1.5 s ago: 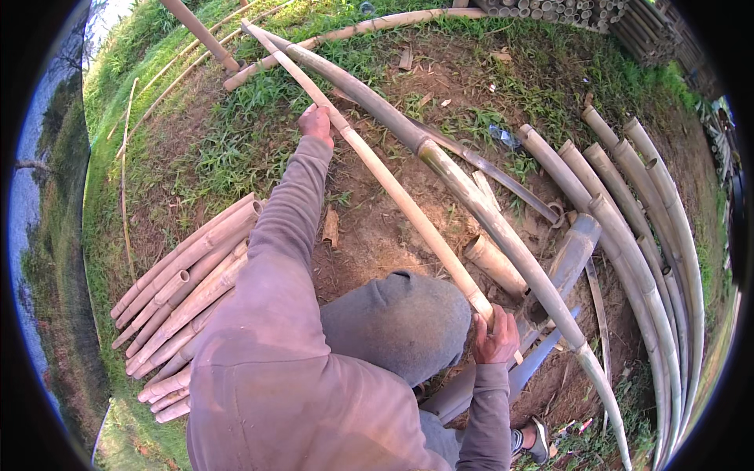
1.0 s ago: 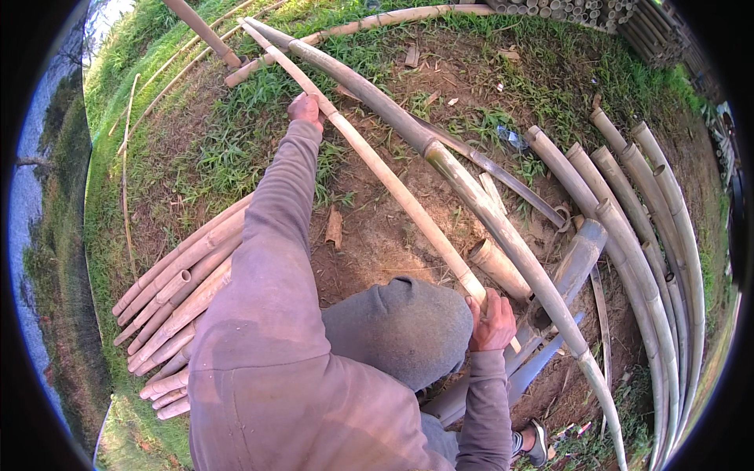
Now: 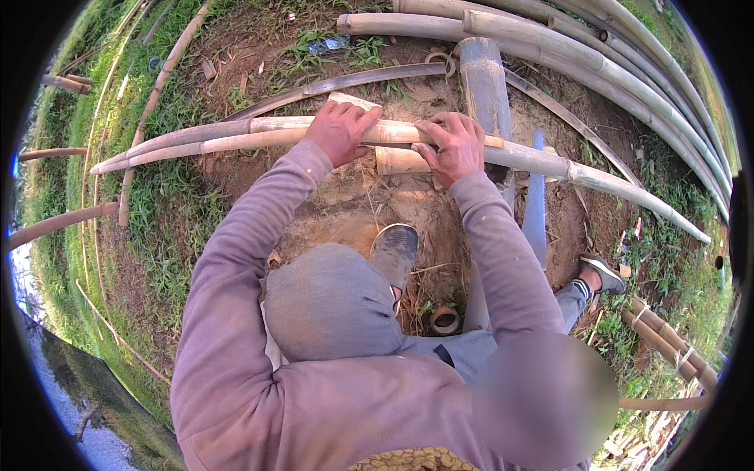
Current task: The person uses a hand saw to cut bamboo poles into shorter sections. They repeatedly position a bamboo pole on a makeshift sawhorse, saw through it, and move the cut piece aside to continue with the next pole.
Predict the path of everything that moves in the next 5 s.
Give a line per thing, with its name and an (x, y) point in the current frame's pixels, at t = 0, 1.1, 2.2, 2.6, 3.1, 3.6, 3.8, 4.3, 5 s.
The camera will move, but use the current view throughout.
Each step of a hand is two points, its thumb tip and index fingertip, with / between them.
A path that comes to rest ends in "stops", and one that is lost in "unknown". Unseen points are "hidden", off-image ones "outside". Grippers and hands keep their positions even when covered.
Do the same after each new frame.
long grey-green bamboo pole: (395, 132) (490, 147) (473, 143) (475, 144) (474, 147) (479, 149) (476, 147) (465, 144) (461, 143)
thin split bamboo strip: (277, 138) (350, 131) (333, 133) (326, 133) (323, 133) (336, 183) (427, 248) stops
hand saw with orange handle: (536, 230) (547, 275) (530, 302) (527, 299) (523, 299) (569, 310) (560, 277) (548, 261) (544, 265)
left hand: (362, 147)/(371, 114) (433, 155)/(444, 124) (437, 154)/(449, 123) (438, 153)/(448, 124) (438, 154)/(450, 124) (435, 201)/(450, 173) (439, 181)/(456, 149) (429, 151)/(435, 131) (428, 152)/(437, 129)
right hand: (420, 147)/(423, 125) (515, 323)/(522, 316) (500, 362)/(515, 356) (499, 358)/(510, 354) (495, 358)/(505, 355) (535, 370)/(540, 359) (535, 334)/(545, 320) (528, 316)/(546, 295) (527, 314)/(548, 296)

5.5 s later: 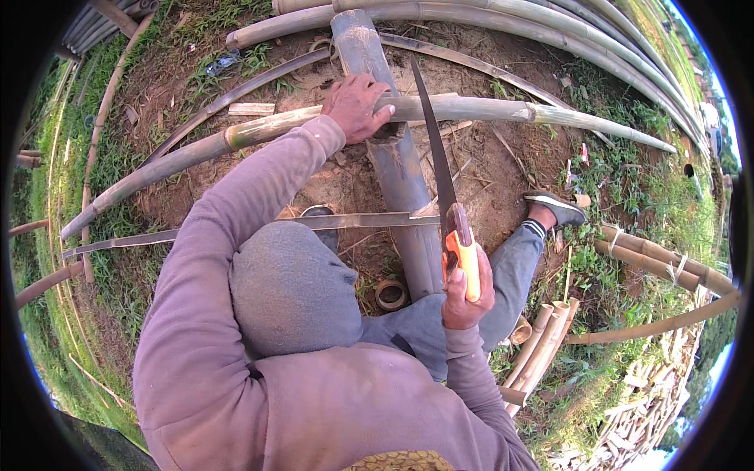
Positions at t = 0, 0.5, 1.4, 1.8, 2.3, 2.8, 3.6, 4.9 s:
long grey-green bamboo pole: (359, 113) (363, 112) (363, 117) (372, 109) (361, 116) (362, 112) (353, 85) (356, 80)
hand saw with orange handle: (448, 194) (447, 198) (444, 213) (444, 156) (440, 155) (434, 124) (429, 101) (432, 177)
left hand: (388, 115)/(387, 88) (412, 103)/(403, 97) (410, 108)/(399, 100) (390, 119)/(384, 90) (335, 133)/(333, 111) (337, 129)/(337, 108) (322, 100)/(324, 81) (342, 97)/(340, 74)
right hand: (457, 271)/(473, 247) (451, 269)/(474, 245) (453, 289)/(471, 264) (448, 220)/(468, 196) (448, 219)/(468, 193) (444, 177)/(459, 156) (438, 161)/(456, 138) (434, 253)/(460, 225)

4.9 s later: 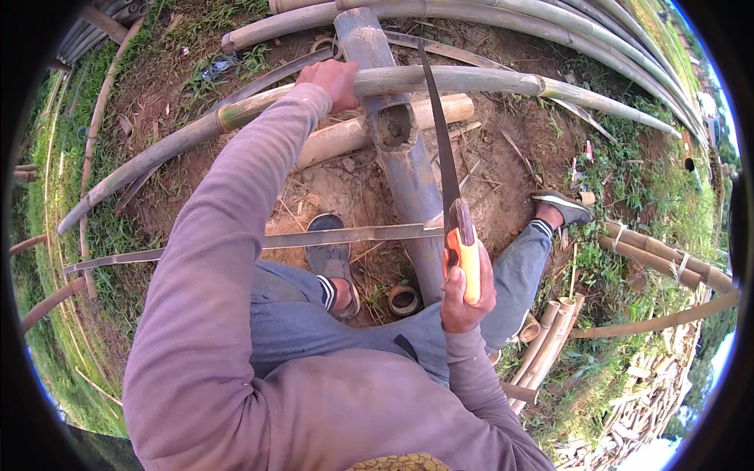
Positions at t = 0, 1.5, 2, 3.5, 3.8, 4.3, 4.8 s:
hand saw with orange handle: (451, 188) (451, 156) (454, 165) (457, 139) (454, 130) (441, 78) (441, 71)
left hand: (351, 100)/(348, 76) (347, 100)/(347, 79) (347, 96)/(348, 78) (351, 86)/(353, 69) (351, 88)/(351, 68) (351, 84)/(353, 66) (352, 81)/(353, 64)
right hand: (454, 266)/(480, 237) (461, 230)/(482, 204) (461, 238)/(481, 212) (470, 212)/(488, 190) (465, 201)/(483, 181) (448, 139)/(468, 117) (450, 128)/(468, 110)

